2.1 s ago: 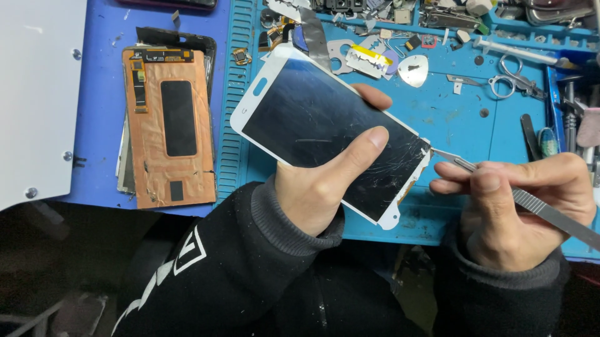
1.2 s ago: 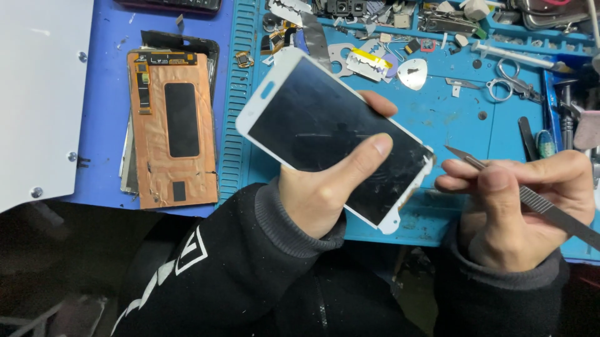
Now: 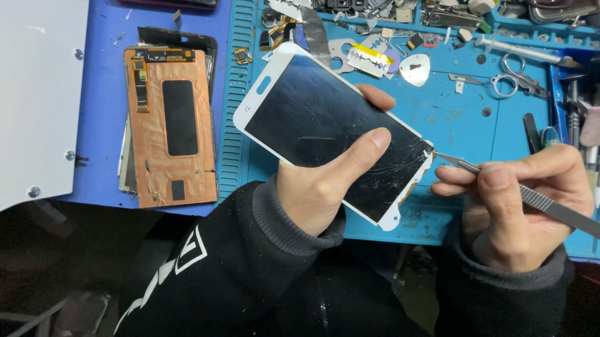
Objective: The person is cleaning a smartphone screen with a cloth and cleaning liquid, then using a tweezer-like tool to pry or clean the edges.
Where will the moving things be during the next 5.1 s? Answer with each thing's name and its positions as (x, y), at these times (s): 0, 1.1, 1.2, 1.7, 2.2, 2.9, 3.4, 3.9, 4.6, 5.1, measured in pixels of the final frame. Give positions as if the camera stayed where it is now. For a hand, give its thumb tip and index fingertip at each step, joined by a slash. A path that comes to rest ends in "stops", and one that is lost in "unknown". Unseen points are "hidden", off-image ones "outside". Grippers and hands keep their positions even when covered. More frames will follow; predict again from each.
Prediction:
metal scalpel: (520, 192) (528, 182) (527, 180) (523, 182) (512, 199) stops
right hand: (494, 168)/(517, 166) (493, 161)/(507, 150) (501, 163)/(507, 151) (506, 158)/(526, 153) (487, 169)/(520, 166) (483, 170)/(515, 166) (485, 169)/(514, 166) (484, 169)/(514, 166) (482, 171)/(510, 173) (482, 168)/(509, 170)

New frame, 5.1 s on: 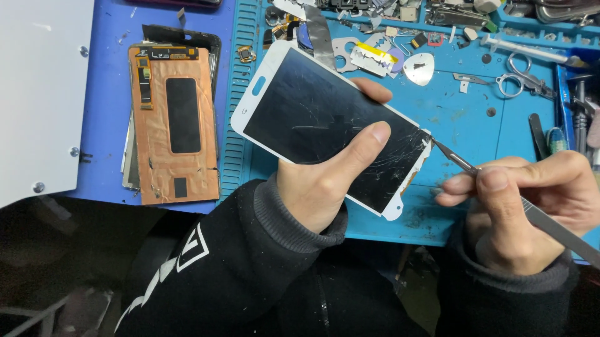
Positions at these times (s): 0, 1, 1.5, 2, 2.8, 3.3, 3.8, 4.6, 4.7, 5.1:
cracked white phone screen: (332, 131) (331, 129) (336, 129) (353, 129) stops
metal scalpel: (517, 201) (531, 186) (519, 161) (508, 156) (514, 152) (507, 151) (506, 151) stops
left hand: (380, 136)/(374, 98) (378, 133)/(370, 92) (382, 134)/(377, 94) (394, 136)/(388, 90) (399, 136)/(393, 90) (397, 136)/(390, 90) (400, 135)/(395, 92) (401, 134)/(403, 95) (404, 134)/(409, 96) (402, 137)/(405, 93)
right hand: (490, 167)/(519, 169) (508, 164)/(524, 147) (530, 148)/(534, 132) (518, 141)/(528, 126) (497, 137)/(516, 128) (493, 136)/(514, 128) (493, 138)/(512, 129) (489, 134)/(499, 133) (488, 135)/(499, 133) (483, 135)/(496, 136)

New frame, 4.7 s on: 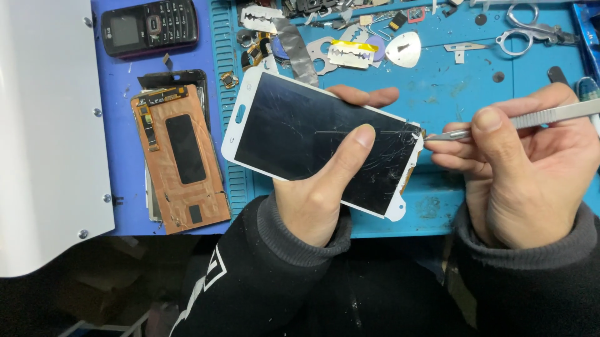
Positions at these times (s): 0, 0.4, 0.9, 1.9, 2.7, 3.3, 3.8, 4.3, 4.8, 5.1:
metal scalpel: (515, 122) (514, 124) (527, 119) (516, 124) (511, 126) (511, 126) (507, 126) (510, 123) (508, 126) (508, 128)
left hand: (369, 138)/(366, 99) (371, 140)/(364, 96) (363, 138)/(352, 97) (366, 138)/(358, 96) (367, 137)/(360, 97) (369, 141)/(361, 100) (371, 142)/(364, 103) (366, 139)/(360, 98) stops
right hand: (490, 110)/(508, 104) (485, 112)/(505, 108) (519, 109)/(543, 98) (500, 107)/(521, 105) (494, 109)/(515, 116) (489, 108)/(510, 116) (487, 111)/(510, 118) (504, 108)/(526, 104) (494, 111)/(516, 110) (484, 118)/(507, 113)

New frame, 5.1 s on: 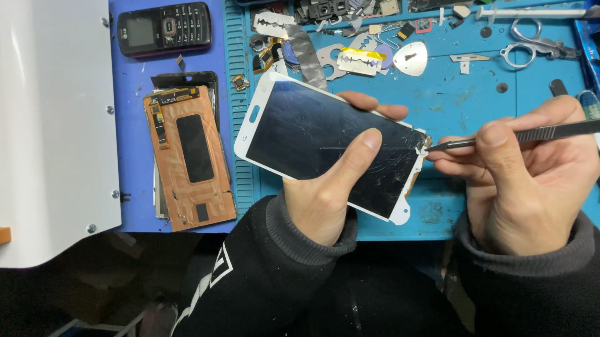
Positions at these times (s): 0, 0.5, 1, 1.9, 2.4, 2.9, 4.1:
metal scalpel: (517, 137) (531, 131) (513, 137) stops
right hand: (492, 126)/(516, 122) (539, 119)/(544, 108) (488, 132)/(510, 123) (502, 115)/(521, 112) (500, 118)/(521, 113) (499, 120)/(517, 118) (506, 119)/(526, 114)

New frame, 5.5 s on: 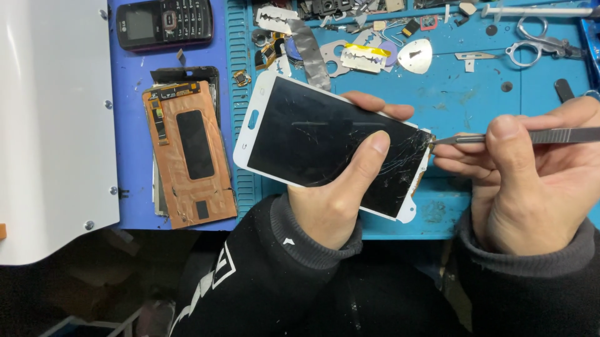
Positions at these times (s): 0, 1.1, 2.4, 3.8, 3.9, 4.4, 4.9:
right hand: (508, 118)/(532, 116) (497, 129)/(525, 122) (497, 130)/(517, 125) (502, 119)/(529, 117) (503, 120)/(531, 115) (499, 126)/(522, 119) (512, 123)/(527, 118)

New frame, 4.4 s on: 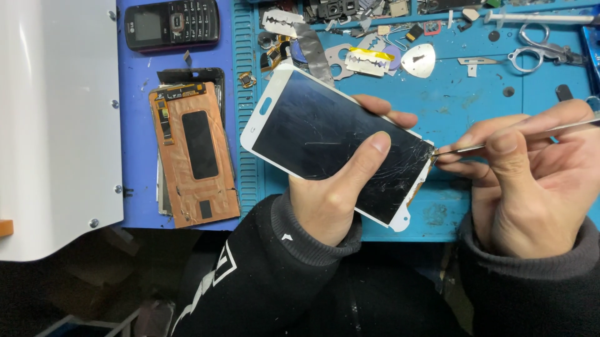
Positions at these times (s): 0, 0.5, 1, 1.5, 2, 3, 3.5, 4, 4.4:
metal scalpel: (518, 139) (519, 136) (518, 137) (519, 138) (522, 141) (533, 141) (523, 146) (520, 149) (519, 151)
right hand: (504, 132)/(526, 125) (516, 129)/(531, 124) (505, 130)/(535, 125) (503, 132)/(524, 126) (513, 123)/(534, 117) (540, 128)/(559, 120) (521, 133)/(549, 119) (518, 130)/(546, 127) (514, 130)/(536, 131)

